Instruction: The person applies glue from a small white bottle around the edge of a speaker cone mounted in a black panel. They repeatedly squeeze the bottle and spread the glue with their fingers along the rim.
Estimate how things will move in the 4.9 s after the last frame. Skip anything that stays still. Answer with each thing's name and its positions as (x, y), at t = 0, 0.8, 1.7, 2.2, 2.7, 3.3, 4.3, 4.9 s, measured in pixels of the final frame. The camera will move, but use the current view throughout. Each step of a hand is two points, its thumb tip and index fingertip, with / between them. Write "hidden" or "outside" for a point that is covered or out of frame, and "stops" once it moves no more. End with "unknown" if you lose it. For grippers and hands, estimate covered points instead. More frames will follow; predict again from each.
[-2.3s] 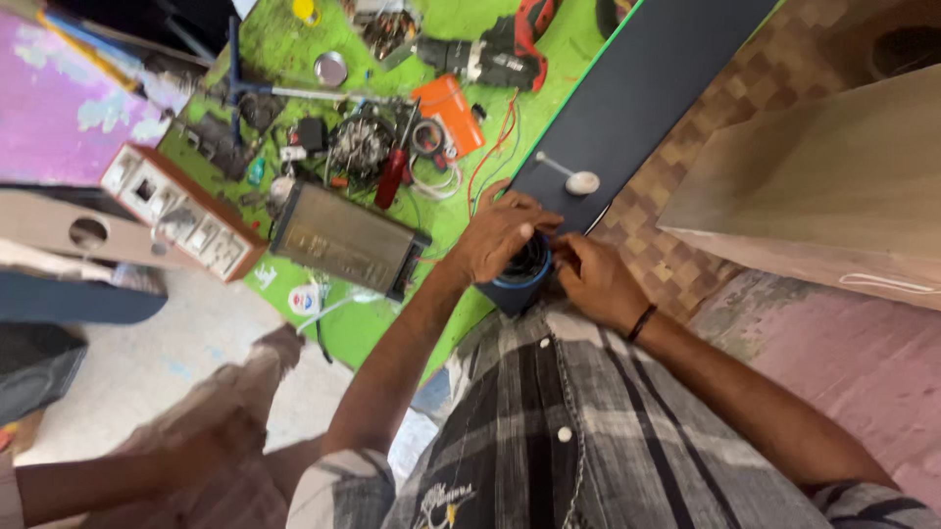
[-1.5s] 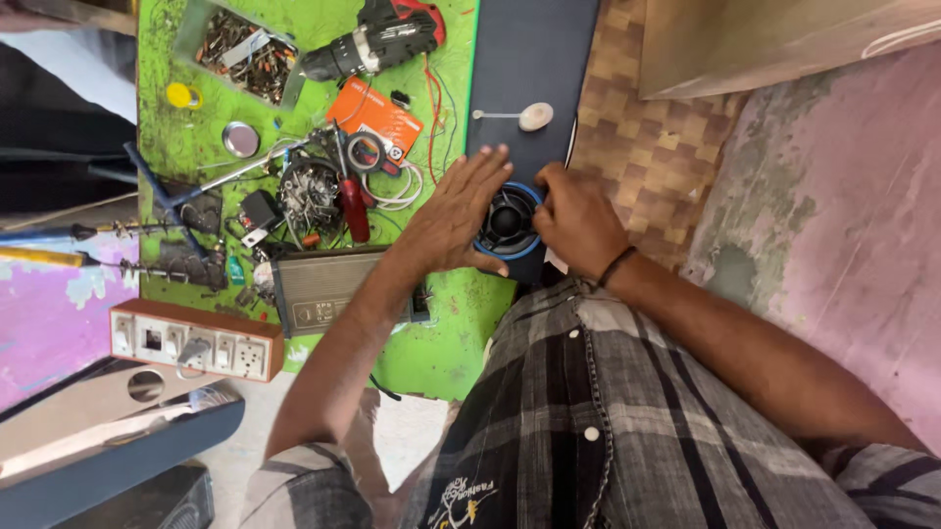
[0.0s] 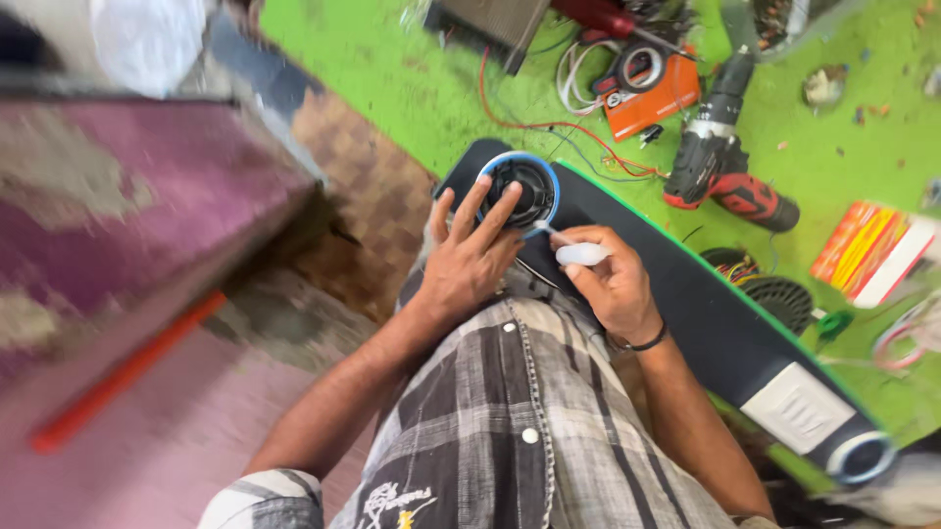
small white glue bottle: (579, 254) (616, 208) (583, 167) (555, 175) (542, 179) (627, 206) (581, 256) (581, 256)
left hand: (517, 249)/(515, 233) (574, 211)/(553, 215) (560, 228)/(552, 222) (559, 234)/(556, 227) stops
right hand: (572, 269)/(569, 240) (627, 224)/(626, 197) (609, 174)/(609, 153) (583, 182)/(585, 166) (578, 190)/(574, 167) (673, 221)/(670, 187) (637, 207)/(629, 197) (576, 223)/(570, 210)

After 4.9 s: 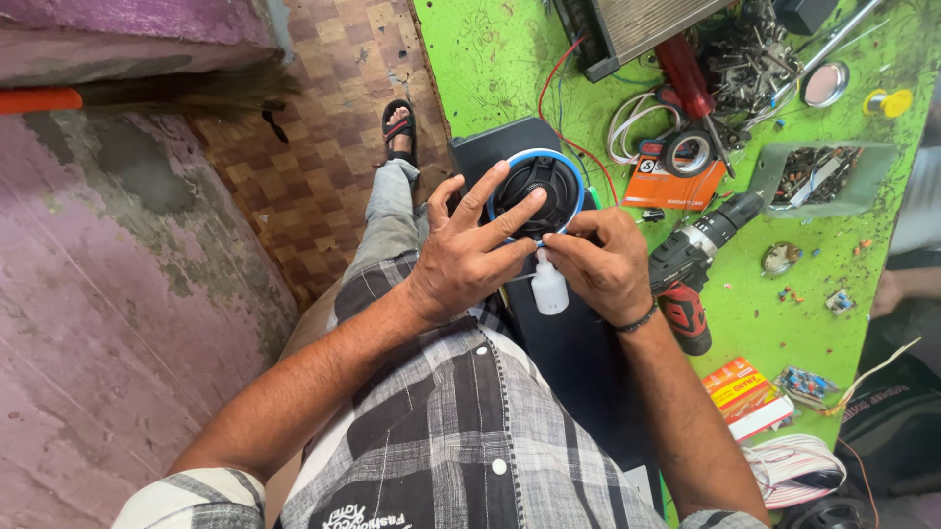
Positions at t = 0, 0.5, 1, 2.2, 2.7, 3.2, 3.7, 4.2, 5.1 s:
small white glue bottle: (548, 288) (548, 288) (548, 288) (548, 288) (548, 288) (548, 288) (629, 309) (604, 241) (565, 227)
left hand: (521, 257)/(527, 248) (503, 250)/(506, 243) (517, 258)/(507, 248) (513, 254)/(501, 252) (510, 253)/(503, 249) (498, 251)/(488, 252) (497, 252)/(494, 251) (498, 257)/(500, 249) (497, 254)/(487, 252)
right hand: (546, 253)/(551, 239) (539, 254)/(546, 244) (538, 256)/(549, 246) (565, 243)/(568, 237) (549, 248)/(573, 240) (531, 305)/(565, 272) (637, 313)/(622, 282) (592, 252)/(614, 220) (547, 236)/(571, 211)

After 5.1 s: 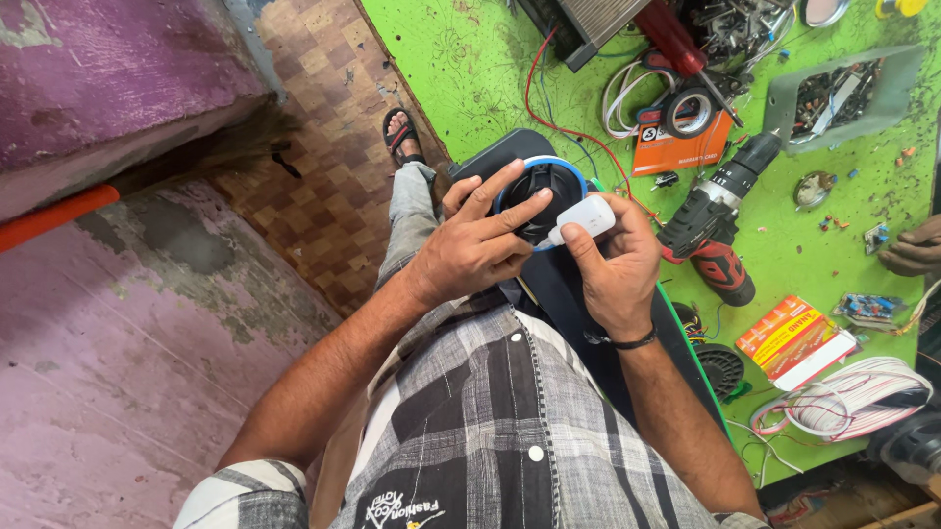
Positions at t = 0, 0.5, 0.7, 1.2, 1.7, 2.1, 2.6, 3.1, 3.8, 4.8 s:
small white glue bottle: (582, 220) (582, 220) (582, 220) (582, 222) (639, 250) (649, 284) (588, 239) (588, 239) (611, 306) (570, 309)
right hand: (568, 227)/(586, 197) (571, 229)/(586, 195) (572, 228)/(587, 195) (574, 231)/(583, 198) (643, 260)/(653, 230) (619, 293)/(638, 265) (567, 246)/(577, 234) (571, 248)/(578, 233) (587, 308)/(610, 280) (643, 280)/(671, 242)

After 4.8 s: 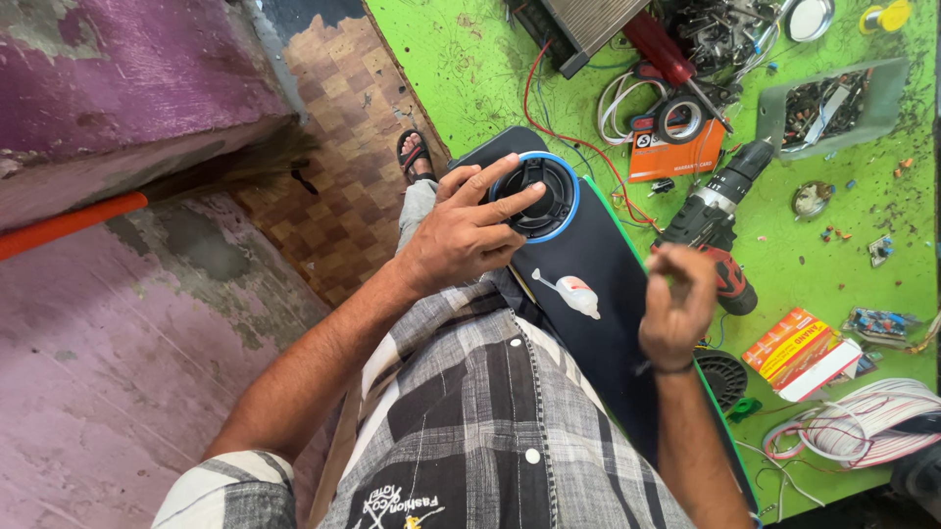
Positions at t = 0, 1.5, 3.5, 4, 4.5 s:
right hand: (632, 276)/(660, 240) (541, 241)/(551, 234) outside outside outside

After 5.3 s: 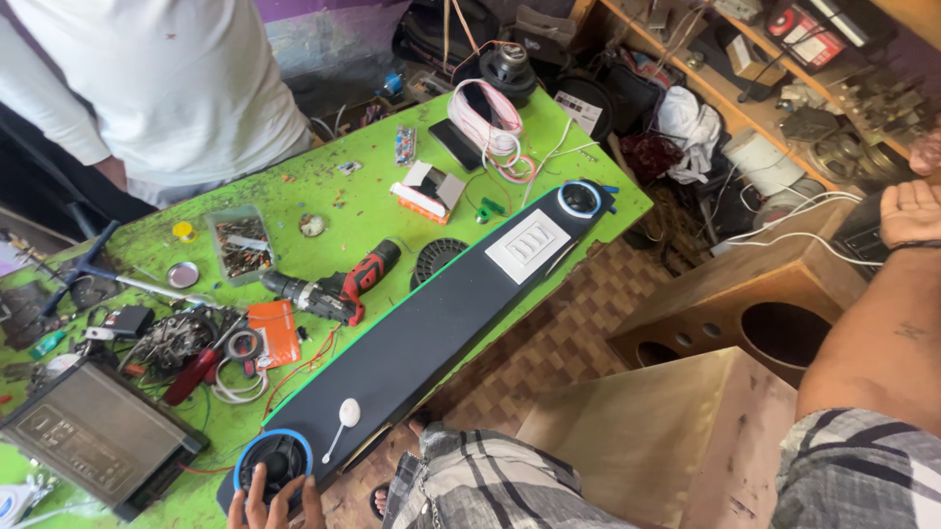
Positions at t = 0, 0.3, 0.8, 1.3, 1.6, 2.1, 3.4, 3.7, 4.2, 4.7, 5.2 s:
small white glue bottle: (350, 411) (350, 411) (350, 411) (350, 411) (350, 411) (350, 411) (363, 408) (367, 445) (362, 462) (360, 417) (355, 427)
right hand: outside outside/(901, 166) outside/(916, 172) unknown

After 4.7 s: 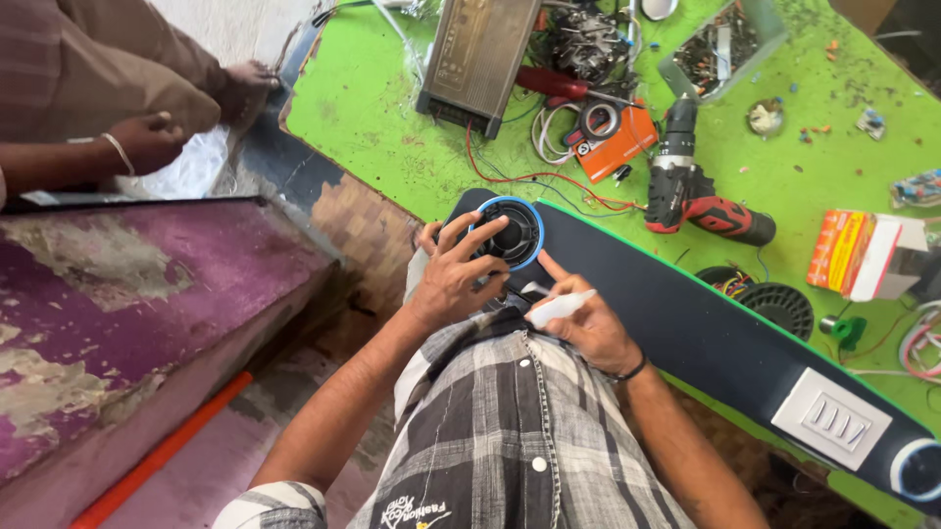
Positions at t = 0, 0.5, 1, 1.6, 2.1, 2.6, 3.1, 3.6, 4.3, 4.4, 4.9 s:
small white glue bottle: (559, 307) (550, 309) (575, 294) (571, 291) (590, 275) (583, 242) (564, 236) (564, 240) (557, 237) (550, 239) (545, 238)
left hand: (503, 279)/(500, 271) (503, 280)/(502, 274) (485, 291)/(480, 276) (507, 292)/(530, 280) (507, 292)/(530, 273) (524, 275)/(540, 282) (525, 277)/(535, 294) (512, 296)/(517, 272) (508, 287)/(514, 269) stops
right hand: (549, 321)/(551, 300) (549, 331)/(539, 306) (569, 315)/(565, 290) (573, 314)/(566, 293) (588, 301)/(583, 278) (598, 253)/(590, 239) (565, 245)/(565, 234) (566, 253)/(563, 244) (555, 249)/(557, 244) (549, 249)/(553, 244) (540, 249)/(545, 241)

